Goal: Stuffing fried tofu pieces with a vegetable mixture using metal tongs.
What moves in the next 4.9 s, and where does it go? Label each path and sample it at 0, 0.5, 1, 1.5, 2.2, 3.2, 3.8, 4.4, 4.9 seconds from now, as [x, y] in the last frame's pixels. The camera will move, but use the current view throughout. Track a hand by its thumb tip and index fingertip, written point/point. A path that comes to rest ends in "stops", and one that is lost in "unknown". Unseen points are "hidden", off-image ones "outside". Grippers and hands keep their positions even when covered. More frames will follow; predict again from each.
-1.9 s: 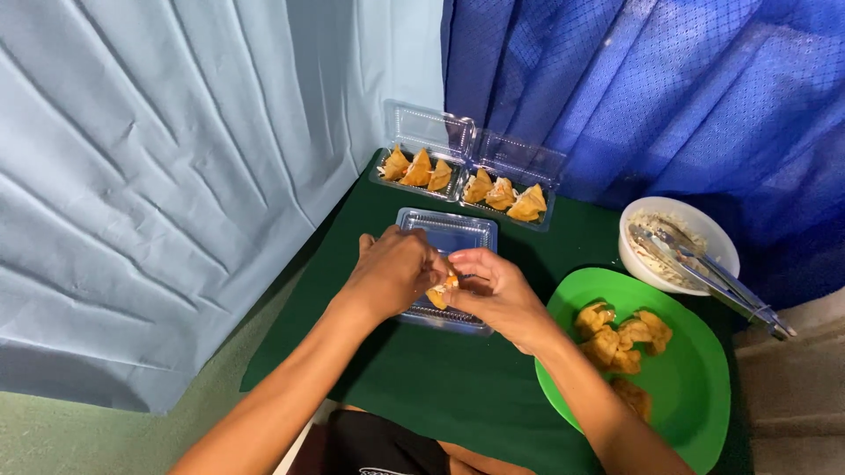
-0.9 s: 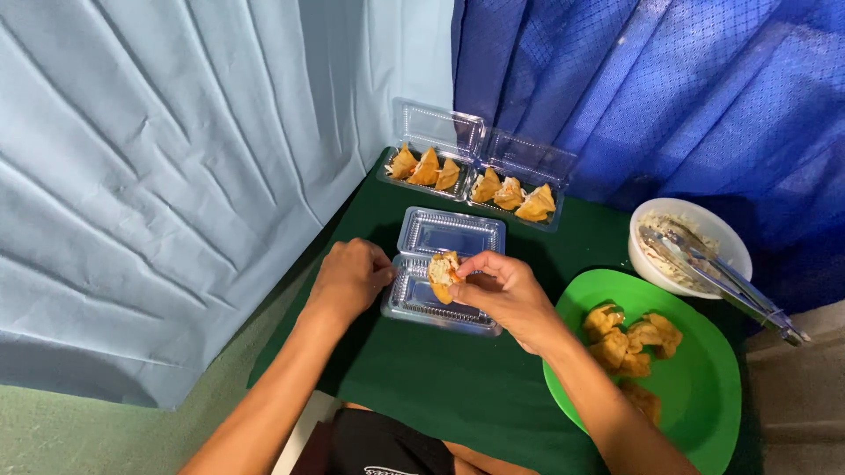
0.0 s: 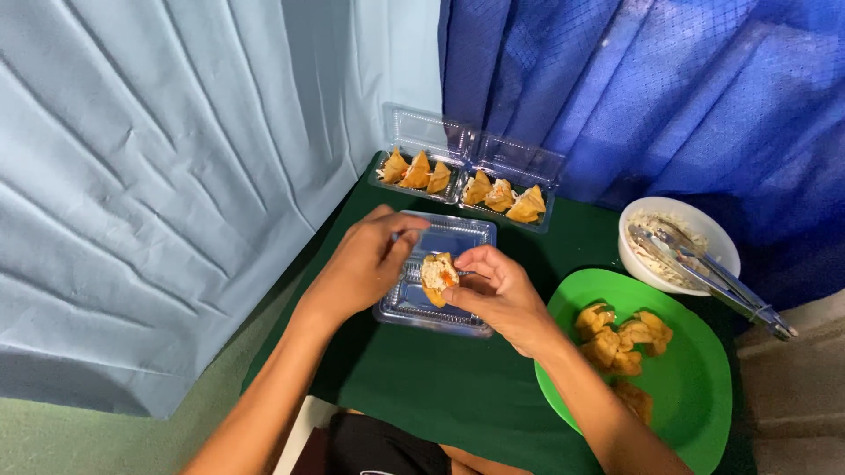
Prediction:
stuffed fried tofu piece: [438, 277] [440, 274] [440, 276] [438, 280] [441, 283] [431, 282] [409, 283] stops
left hand: [409, 240]/[429, 234] [441, 281]/[432, 268] [433, 268]/[434, 269] [428, 277]/[424, 272] [433, 286]/[427, 276] [417, 269]/[414, 268] [382, 279]/[396, 275] [382, 287]/[398, 282] [386, 295]/[401, 280]
right hand: [445, 297]/[457, 265] [454, 268]/[453, 246] [443, 281]/[451, 250] [445, 273]/[448, 255] [437, 280]/[448, 262] [437, 274]/[441, 261] [414, 271]/[420, 261] stops

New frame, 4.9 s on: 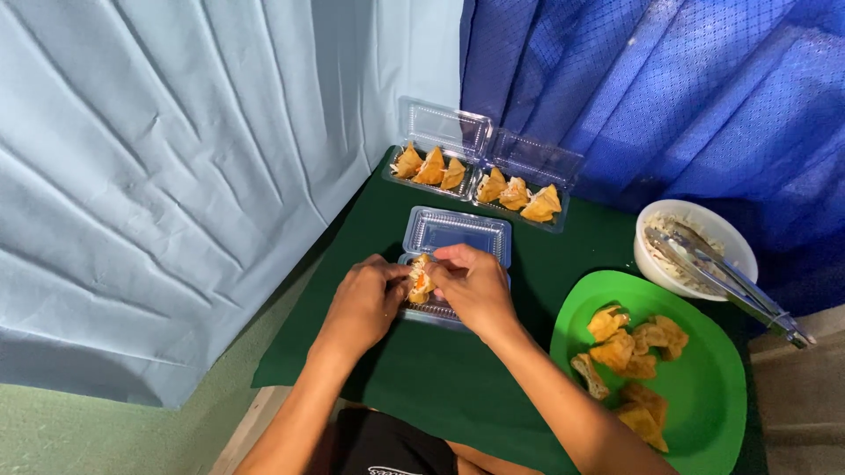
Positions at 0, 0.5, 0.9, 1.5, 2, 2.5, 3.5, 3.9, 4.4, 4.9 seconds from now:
left hand: [400, 292]/[414, 277] [405, 283]/[413, 273] [419, 294]/[413, 270] [410, 287]/[413, 276] [406, 291]/[413, 283] [400, 291]/[412, 277] [402, 289]/[412, 285] [399, 284]/[408, 276] [405, 274]/[410, 265] [579, 293]/[598, 275]
right hand: [428, 272]/[434, 261] [437, 264]/[437, 259] [442, 270]/[438, 265] [440, 274]/[436, 268] [444, 272]/[440, 263] [441, 275]/[436, 267] [434, 276]/[429, 267] [438, 276]/[435, 267] [469, 269]/[459, 258] [599, 281]/[597, 268]

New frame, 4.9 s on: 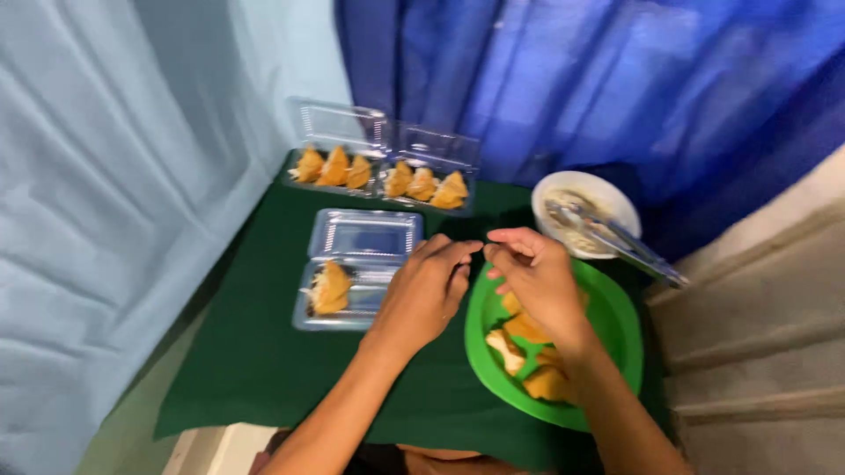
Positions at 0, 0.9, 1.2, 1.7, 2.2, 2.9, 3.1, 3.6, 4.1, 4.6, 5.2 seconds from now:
fried tofu piece: [511, 302] [536, 295] [531, 302] [539, 282] [564, 287] [553, 235] [557, 225] [544, 217] stops
metal tongs: [617, 241] [617, 241] [617, 241] [617, 241] [617, 241] [616, 223] [615, 205] [653, 219] [627, 210] [604, 224] [685, 230]
left hand: [466, 270]/[482, 249] [532, 304]/[529, 283] [513, 292]/[527, 285] [524, 281]/[530, 263] [538, 299]/[555, 276] [544, 241]/[547, 228] [547, 234]/[545, 217] [536, 225]/[535, 212] [535, 229]/[532, 215] [537, 231]/[532, 218] [537, 231]/[532, 211]
right hand: [491, 254]/[490, 241] [643, 290]/[654, 281] [603, 334]/[597, 318] [600, 337]/[594, 328] [572, 313]/[567, 289] [655, 243]/[675, 235] [628, 211]/[658, 188] [671, 211]/[667, 213] [623, 228]/[669, 213] [602, 238]/[637, 188] [678, 225]/[693, 214]

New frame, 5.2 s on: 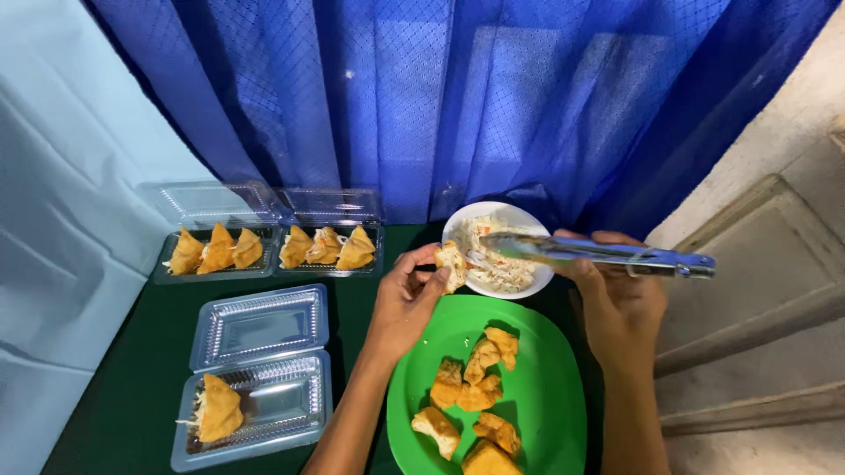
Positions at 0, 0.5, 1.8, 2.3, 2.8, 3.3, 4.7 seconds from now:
fried tofu piece: [450, 265] [450, 269] [436, 270] stops
metal tongs: [594, 253] [545, 267] [534, 275] [527, 281] [523, 284] stops
left hand: [447, 277]/[441, 253] [447, 280]/[446, 259] [431, 278]/[432, 263] [431, 280]/[426, 269] [425, 271]/[420, 265] [427, 273]/[419, 267] [425, 271]/[431, 259]
right hand: [580, 258]/[595, 241] [523, 281]/[542, 260] [504, 285]/[524, 264] [490, 287]/[515, 269] [487, 290]/[510, 273] [479, 290]/[501, 271] [475, 290]/[498, 275]

